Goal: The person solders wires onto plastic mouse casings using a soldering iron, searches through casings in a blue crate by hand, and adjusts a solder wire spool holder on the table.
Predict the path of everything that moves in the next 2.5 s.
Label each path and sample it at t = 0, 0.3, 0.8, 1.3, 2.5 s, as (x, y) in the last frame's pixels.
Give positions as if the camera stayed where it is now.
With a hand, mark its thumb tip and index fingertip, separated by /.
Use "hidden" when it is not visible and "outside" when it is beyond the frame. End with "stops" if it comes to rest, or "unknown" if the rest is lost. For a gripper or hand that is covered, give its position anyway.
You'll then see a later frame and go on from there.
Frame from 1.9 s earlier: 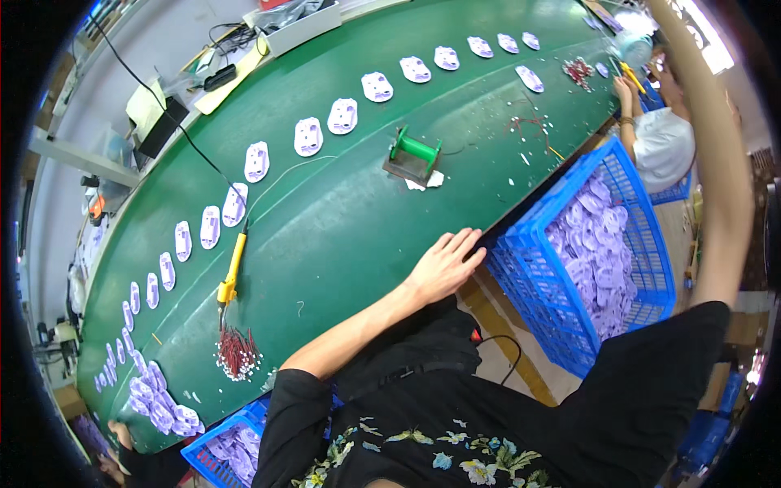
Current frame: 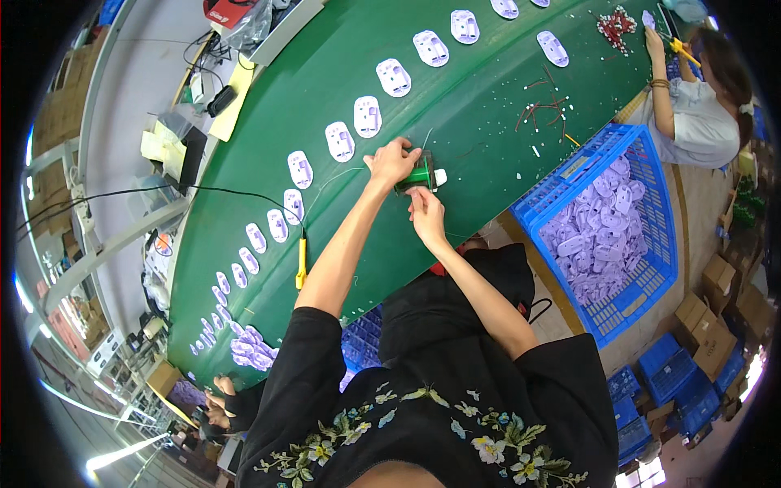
green solder spool in metal holder: (416, 174) (413, 174) (410, 175) (398, 178) (465, 154)
thin silver solder wire: hidden hidden hidden (406, 218) (393, 237)
left hand: (418, 152)/(411, 153) (418, 162)/(411, 159) (408, 157)/(406, 156) (397, 236)/(401, 233) (333, 298)/(339, 294)
right hand: (411, 190)/(405, 194) (410, 187)/(404, 187) (412, 192)/(410, 187) (441, 196)/(439, 186) (480, 169)/(487, 143)

